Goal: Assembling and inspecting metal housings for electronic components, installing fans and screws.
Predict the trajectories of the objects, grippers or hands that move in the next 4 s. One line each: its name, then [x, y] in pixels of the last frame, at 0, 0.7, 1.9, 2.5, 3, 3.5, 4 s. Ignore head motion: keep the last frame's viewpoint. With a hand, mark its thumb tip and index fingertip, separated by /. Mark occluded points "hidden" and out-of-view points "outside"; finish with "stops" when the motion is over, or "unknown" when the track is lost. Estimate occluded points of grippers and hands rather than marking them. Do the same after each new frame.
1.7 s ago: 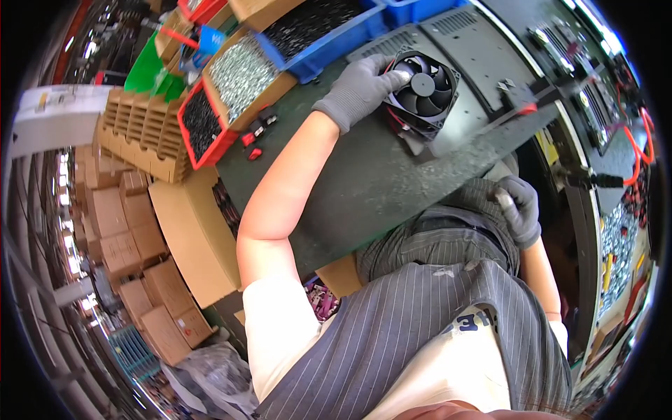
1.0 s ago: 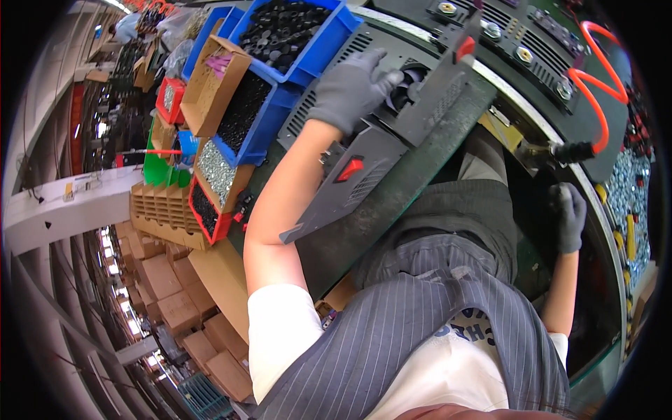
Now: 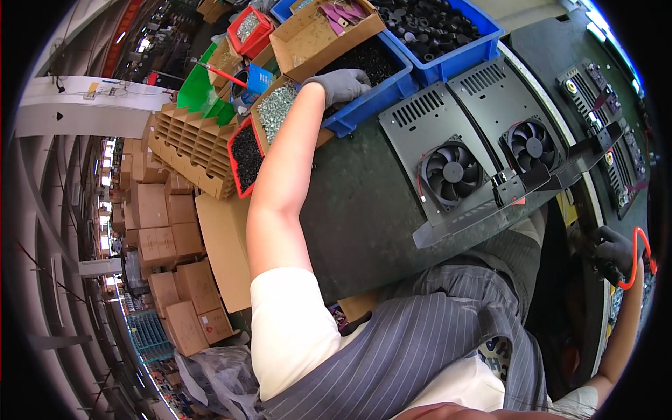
pneumatic screwdriver with orange hose: [593, 252] [588, 249] [540, 264] [541, 304] [541, 300] [553, 286] [555, 273]
handful of black screws: hidden [331, 73] [398, 254] [496, 240] [495, 247] [404, 223] [429, 217]
left hand: [377, 95]/[369, 91] [332, 57]/[343, 50] [399, 234]/[415, 240] [499, 215]/[512, 217] [503, 224]/[509, 225] [405, 198]/[419, 202] [436, 192]/[449, 202]
right hand: [601, 252]/[598, 242] [592, 247]/[583, 232] [544, 285]/[529, 260] [536, 338]/[526, 288] [534, 334]/[528, 285] [548, 323]/[544, 268] [562, 313]/[555, 257]

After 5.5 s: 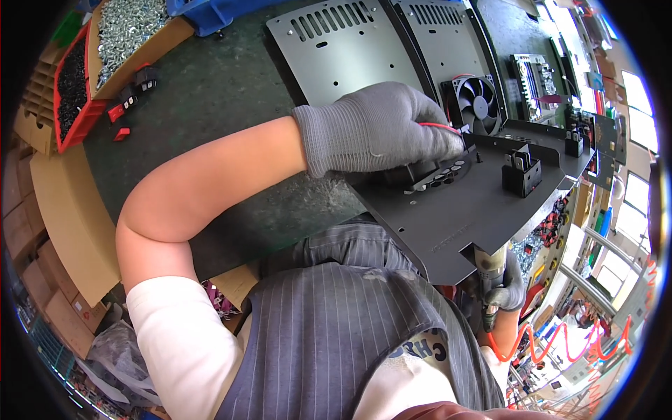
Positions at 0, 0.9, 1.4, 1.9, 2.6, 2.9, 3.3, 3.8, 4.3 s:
grey metal housing with red switch: [410, 163] [410, 163] [410, 163] [410, 163] [410, 163] [378, 158] [372, 160] [380, 159] [411, 164]
pneumatic screwdriver with orange hose: [490, 262] [480, 246] [423, 244] [411, 269] [421, 261] [412, 249] [403, 249] [401, 242] [401, 258]
handful of black screws: hidden [382, 115] [273, 206] [337, 226] [305, 212] hidden hidden hidden [261, 183]
left hand: [459, 149]/[435, 151] [418, 113]/[423, 126] [270, 168]/[294, 160] [340, 195]/[358, 192] [360, 222]/[333, 190] [358, 182]/[349, 161] [350, 182]/[346, 158] [346, 182]/[346, 159] [269, 151]/[279, 149]
right hand: [495, 301]/[480, 235] [476, 298]/[467, 234] [428, 283]/[409, 237] [420, 313]/[395, 262] [427, 301]/[406, 252] [418, 291]/[399, 245] [409, 288]/[392, 243] [403, 283]/[389, 240] [404, 296]/[392, 253]

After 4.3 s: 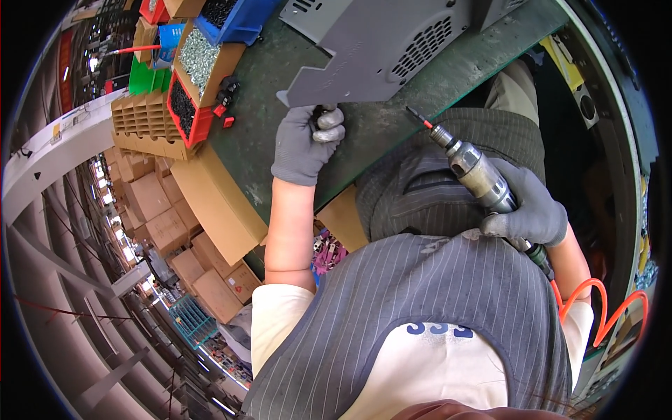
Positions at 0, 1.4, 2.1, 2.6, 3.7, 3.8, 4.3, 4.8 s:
grey metal housing with red switch: [378, 47] [378, 47] [379, 35] [378, 29] [378, 29] [378, 29] [391, 28] [390, 29]
pneumatic screwdriver with orange hose: [483, 181] [480, 202] [487, 188] [490, 190] [519, 177] [528, 155] [523, 135] [524, 149]
handful of black screws: [316, 121] [383, 143] [342, 128] [320, 120] hidden hidden hidden hidden
left hand: [314, 95]/[321, 91] [385, 114]/[407, 118] [327, 51]/[352, 40] [319, 88]/[337, 76] [443, 110]/[450, 117] [427, 138]/[425, 136] [375, 98]/[374, 77] [341, 22]/[363, 11]
right hand: [488, 231]/[476, 177] [495, 266]/[465, 195] [490, 256]/[470, 173] [493, 261]/[481, 178] [525, 240]/[507, 164] [533, 214]/[514, 148] [529, 183]/[508, 124] [524, 199]/[512, 138]

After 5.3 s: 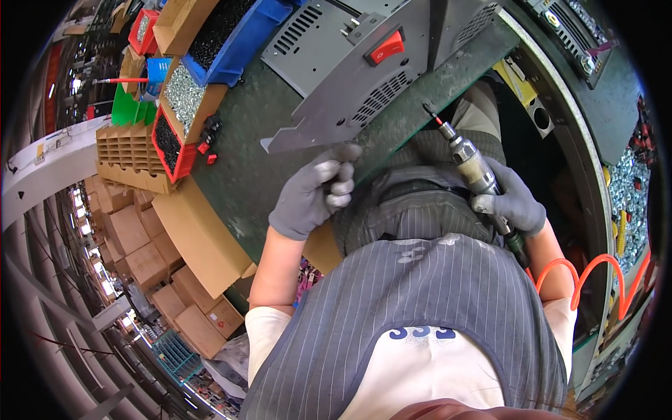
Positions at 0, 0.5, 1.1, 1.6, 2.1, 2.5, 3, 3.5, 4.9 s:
black cooling fan: hidden hidden hidden hidden [428, 9] [428, 9] [418, 48] [418, 26] [454, 57]
pneumatic screwdriver with orange hose: [478, 175] [507, 201] [509, 193] [509, 175] [517, 163] [530, 168] [544, 158] [551, 166] [576, 182]
handful of black screws: [329, 186] [411, 144] [433, 135] hidden hidden hidden hidden hidden hidden
left hand: [329, 164]/[353, 149] [418, 109]/[442, 110] [447, 103]/[460, 112] [428, 167]/[429, 167] [385, 52]/[393, 40] [395, 70]/[402, 64] [394, 45]/[373, 43] [392, 40]/[378, 25] [459, 30]/[454, 51]
right hand: [478, 207]/[468, 166] [513, 253]/[495, 189] [519, 241]/[500, 190] [523, 224]/[495, 174] [527, 202]/[506, 157] [535, 209]/[519, 166] [559, 197]/[535, 157] [564, 212]/[537, 166] [579, 206]/[558, 156]

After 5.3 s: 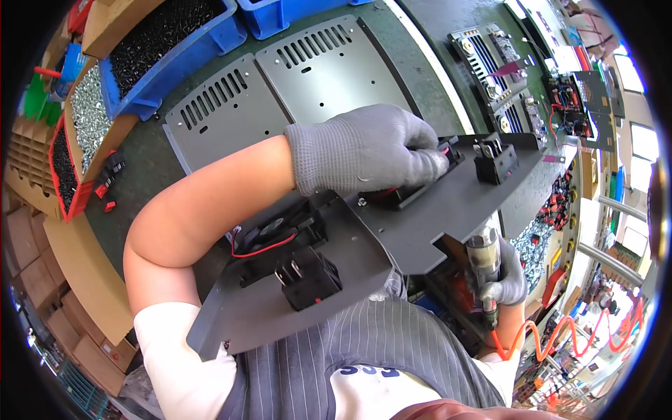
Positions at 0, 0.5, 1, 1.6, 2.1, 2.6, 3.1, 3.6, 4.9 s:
black cooling fan: [420, 181] [393, 175] hidden hidden hidden hidden hidden hidden hidden
grey metal housing with red switch: [394, 152] [394, 152] [394, 152] [394, 152] [394, 152] [394, 152] [394, 152] [388, 176] [392, 176]
pneumatic screwdriver with orange hose: [484, 255] [439, 253] [415, 250] [412, 246] [419, 278] [413, 288] [409, 291] [418, 275] [418, 280]
handful of black screws: hidden hidden hidden [312, 271] [347, 240] [352, 247] hidden hidden hidden
left hand: [446, 169]/[423, 165] [415, 110]/[398, 93] [551, 170]/[509, 127] [331, 251]/[343, 246] [354, 216]/[373, 200] [365, 222]/[374, 219] [382, 247]/[370, 240] [382, 236]/[406, 147] [370, 239]/[345, 178]
right hand: [486, 298]/[472, 241] [438, 292]/[426, 242] [416, 280]/[401, 238] [414, 277]/[399, 235] [431, 320]/[404, 271] [425, 330]/[399, 280] [418, 332]/[396, 283] [426, 316]/[403, 264] [426, 325]/[403, 263]

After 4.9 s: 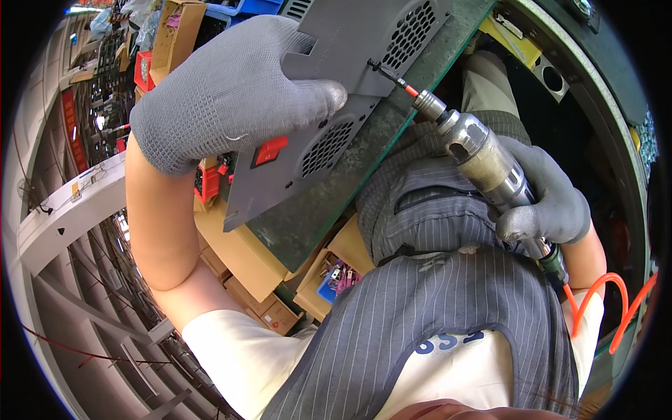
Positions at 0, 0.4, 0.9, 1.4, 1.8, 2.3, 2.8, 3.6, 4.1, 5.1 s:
pneumatic screwdriver with orange hose: [488, 166] [495, 166] [481, 158] [481, 161] [485, 192] [487, 193] [483, 153] [489, 159] [502, 175] [507, 192]
handful of black screws: hidden hidden [385, 173] [385, 161] [388, 151] [395, 147] hidden hidden [394, 154] [428, 135]
left hand: [335, 103]/[316, 68] [335, 92]/[298, 41] [392, 146]/[413, 130] [382, 125]/[407, 126] [377, 112]/[407, 121] [396, 115]/[412, 132] [316, 187]/[275, 68] [325, 136]/[330, 89] [398, 115]/[416, 127] [438, 126]/[433, 134]
right hand: [502, 235]/[474, 151] [503, 242]/[486, 158] [486, 201]/[474, 155] [489, 206]/[472, 159] [496, 250]/[474, 181] [497, 253]/[479, 186] [489, 202]/[476, 151] [492, 211]/[479, 154] [513, 235]/[492, 165] [518, 251]/[495, 184]

